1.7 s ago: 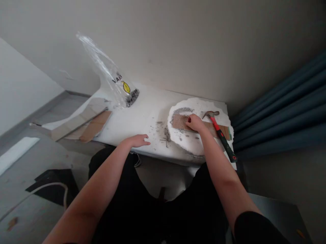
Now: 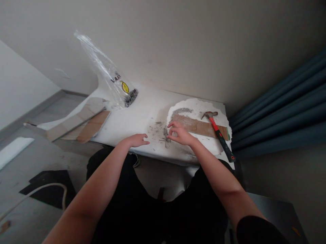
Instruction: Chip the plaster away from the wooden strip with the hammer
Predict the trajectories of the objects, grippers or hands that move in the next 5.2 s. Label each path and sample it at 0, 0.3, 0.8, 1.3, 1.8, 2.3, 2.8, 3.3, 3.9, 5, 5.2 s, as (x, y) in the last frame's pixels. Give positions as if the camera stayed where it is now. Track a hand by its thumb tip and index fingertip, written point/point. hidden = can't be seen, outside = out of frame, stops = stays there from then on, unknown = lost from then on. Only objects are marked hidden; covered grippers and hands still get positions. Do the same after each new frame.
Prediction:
left hand: (150, 143)/(148, 138) (149, 143)/(147, 138) (149, 144)/(146, 139) (149, 144)/(146, 139) (149, 144)/(147, 139) (148, 144)/(146, 139) (148, 144)/(146, 139) (149, 144)/(146, 139) (156, 144)/(156, 140) unknown
right hand: (167, 137)/(171, 137) (179, 121)/(179, 121) (187, 122)/(186, 123) (186, 123)/(186, 123) (186, 122)/(186, 122) (186, 122)/(185, 122) (187, 120)/(185, 121) (163, 142)/(167, 142) (195, 119)/(194, 121) (219, 140)/(221, 134) (219, 140)/(221, 135)

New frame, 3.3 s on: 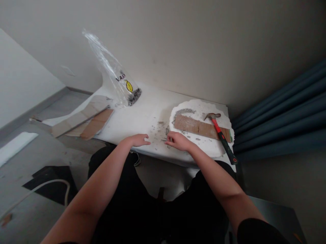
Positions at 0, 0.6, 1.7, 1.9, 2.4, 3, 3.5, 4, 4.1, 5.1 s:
left hand: (151, 144)/(148, 138) (158, 144)/(157, 140) unknown
right hand: (165, 142)/(169, 142) (197, 120)/(196, 122) (221, 142)/(223, 136) (221, 142)/(223, 137) (218, 139)/(223, 135) stops

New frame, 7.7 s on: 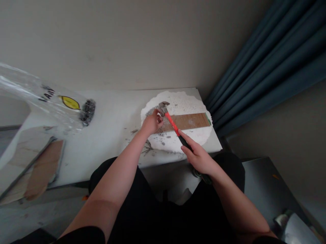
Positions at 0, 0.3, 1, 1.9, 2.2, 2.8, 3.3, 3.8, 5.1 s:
left hand: (163, 123)/(162, 114) (162, 123)/(162, 114) (162, 124)/(162, 115) (163, 124)/(162, 115) (162, 124)/(161, 114) (162, 125)/(162, 113) (162, 124)/(162, 112) (163, 125)/(162, 112) (162, 124)/(161, 124)

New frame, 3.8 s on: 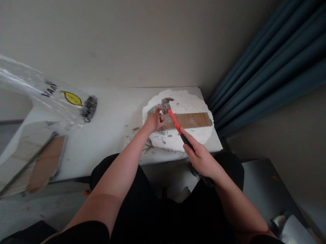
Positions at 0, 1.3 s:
left hand: (165, 123)/(164, 111) (163, 123)/(162, 122)

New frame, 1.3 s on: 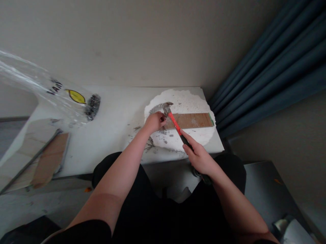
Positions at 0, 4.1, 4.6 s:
claw hammer with red and black handle: (181, 134) (190, 132) (189, 130)
left hand: (165, 122)/(164, 122) (167, 119)/(167, 118) (168, 120)/(166, 113)
right hand: (184, 147)/(181, 129) (193, 142)/(190, 129) (191, 142)/(188, 126)

